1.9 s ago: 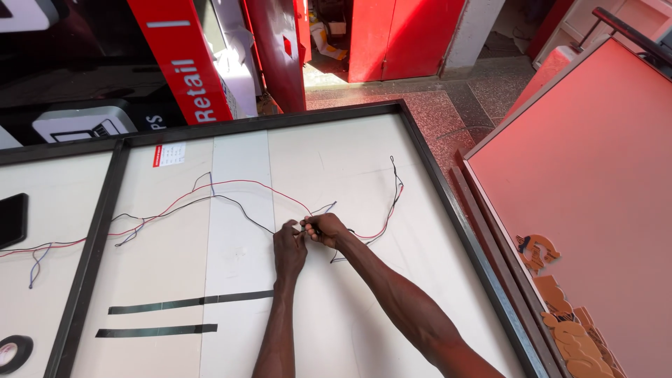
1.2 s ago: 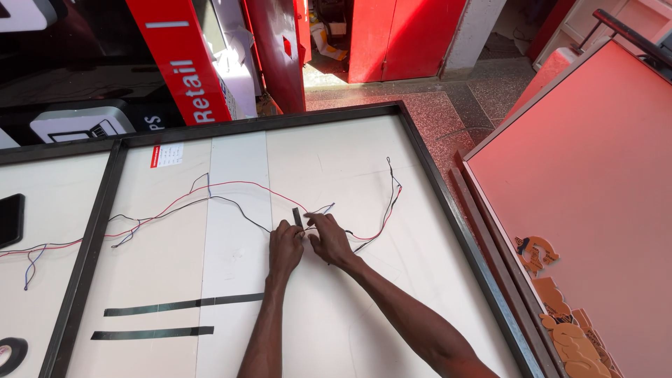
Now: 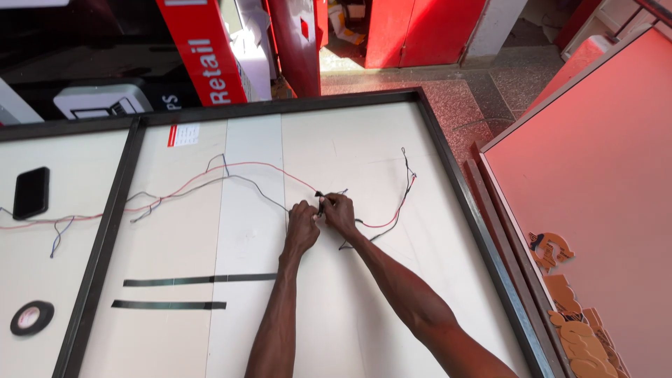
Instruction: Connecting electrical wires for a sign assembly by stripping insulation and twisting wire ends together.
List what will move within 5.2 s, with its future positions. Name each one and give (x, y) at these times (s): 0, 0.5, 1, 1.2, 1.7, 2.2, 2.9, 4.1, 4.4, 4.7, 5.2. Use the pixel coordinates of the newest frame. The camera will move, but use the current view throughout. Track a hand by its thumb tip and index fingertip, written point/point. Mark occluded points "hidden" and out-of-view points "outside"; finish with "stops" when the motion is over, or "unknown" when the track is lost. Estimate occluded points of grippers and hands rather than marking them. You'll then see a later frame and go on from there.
red and black wire harness: (284, 171) (283, 178) (282, 171) (283, 172) (286, 176) (287, 179) (286, 182) (283, 184) (284, 181) (283, 182) (283, 189)
black electrical tape strip: (321, 203) (315, 199) (324, 217) (323, 214) (326, 207) (324, 205) (325, 216) (325, 219) (319, 219) stops
right hand: (320, 198)/(317, 202) (318, 191)/(319, 189) (332, 212)/(322, 195) (326, 212)/(319, 200) (327, 202)/(323, 206) (320, 197)/(324, 197) (327, 216)/(324, 215) (329, 228)/(320, 207) (327, 224)/(321, 212) (325, 204)/(320, 208) (320, 213)/(318, 216)

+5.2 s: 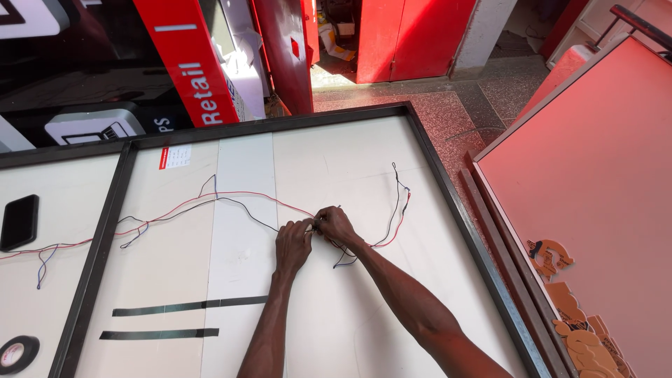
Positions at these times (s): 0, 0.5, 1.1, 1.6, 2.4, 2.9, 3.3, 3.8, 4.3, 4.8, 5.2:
red and black wire harness: (277, 201) (277, 197) (279, 192) (278, 191) (276, 191) (277, 189) (278, 187) stops
left hand: (311, 232)/(314, 224) (313, 231)/(315, 230) (316, 228)/(324, 223) (315, 215)/(316, 219) (305, 228)/(314, 216) (314, 222)/(323, 219) (313, 215)/(317, 218) (312, 217)/(305, 198) (313, 221)/(325, 206) (312, 211)/(313, 214) (312, 211)/(314, 215)
right hand: (315, 223)/(313, 226) (319, 233)/(317, 210) (326, 226)/(322, 210) (322, 227)/(321, 218) (322, 225)/(318, 229) (322, 222)/(317, 223) (318, 222)/(320, 207) (318, 215)/(315, 216) (322, 218)/(318, 222) (317, 220)/(314, 216) (313, 218)/(311, 215)

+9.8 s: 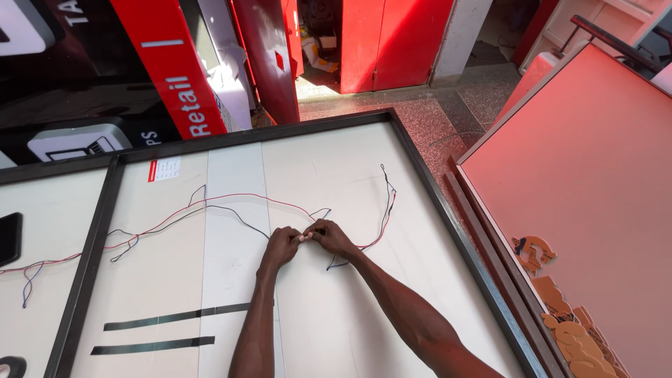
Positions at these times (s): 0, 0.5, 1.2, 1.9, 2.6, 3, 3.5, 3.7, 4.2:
black electrical tape strip: (233, 308) (233, 308) (233, 308) (233, 308) (241, 316) (242, 312) (243, 311) (247, 309) (294, 289)
left hand: (304, 235)/(304, 241) (304, 238)/(304, 241) (224, 334)/(220, 324) (225, 333)/(213, 326) (219, 329)/(211, 320) (216, 327)/(212, 317) (217, 324)/(214, 315) (218, 319)/(214, 310) (252, 279)/(254, 268)
right hand: (307, 236)/(302, 234) (309, 238)/(306, 238) (269, 306)/(264, 305) (223, 320)/(222, 320) (222, 328)/(222, 312) (217, 315)/(220, 308) (218, 311)/(222, 308) (223, 308)/(228, 305) (296, 262)/(295, 265)

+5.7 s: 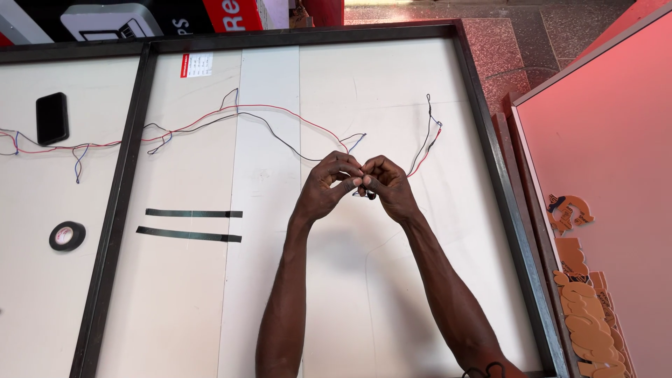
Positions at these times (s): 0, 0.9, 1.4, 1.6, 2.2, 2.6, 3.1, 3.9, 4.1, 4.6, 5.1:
black electrical tape strip: (370, 191) (384, 184) (394, 188) (395, 188) (391, 191) (389, 192) (386, 203) (391, 216) (383, 192) (385, 212) (379, 204)
left hand: (363, 180)/(364, 174) (379, 187)/(378, 175) (389, 195)/(391, 190) (390, 195)/(391, 191) (386, 196)/(386, 197) (386, 195)/(381, 199) (378, 193)/(376, 198) (374, 180)/(378, 184) (372, 181)/(376, 185) (372, 184)/(377, 185) (372, 181)/(371, 181)
right hand: (362, 177)/(363, 169) (385, 183)/(387, 187) (394, 187)/(395, 191) (394, 188)/(395, 191) (391, 192)/(390, 195) (389, 191)/(387, 193) (388, 187)/(385, 189) (386, 191)/(389, 178) (385, 195)/(385, 184) (383, 193)/(379, 190) (378, 189)/(373, 185)

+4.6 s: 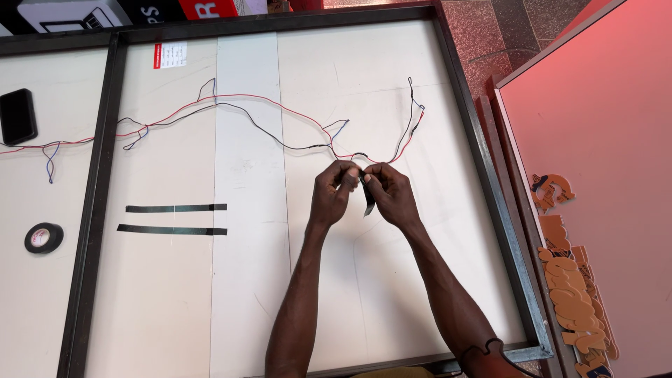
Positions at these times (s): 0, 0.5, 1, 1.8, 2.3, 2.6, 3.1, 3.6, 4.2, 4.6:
red and black wire harness: (281, 106) (282, 104) (283, 107) (284, 106) (274, 120) (275, 121) (268, 119) (273, 116) (271, 114) (273, 108)
black electrical tape strip: (369, 196) (363, 189) (359, 187) (353, 180) (335, 153) (330, 147) (328, 137) (335, 141) (334, 141) (337, 132)
left hand: (354, 168)/(359, 169) (354, 166)/(352, 165) (360, 182)/(359, 180) (316, 135)/(325, 118) (333, 130)/(331, 130) (331, 128)/(331, 128) (322, 123)/(321, 114) (328, 122)/(327, 109) (328, 121)/(335, 116) (326, 124)/(334, 123)
right hand: (366, 177)/(362, 174) (361, 174)/(355, 169) (369, 167)/(349, 177) (348, 155)/(347, 156) (333, 137)/(334, 140) (329, 140)/(327, 142) (330, 120)/(325, 121) (333, 118)/(330, 118) (330, 116)/(328, 119) (333, 112)/(330, 117)

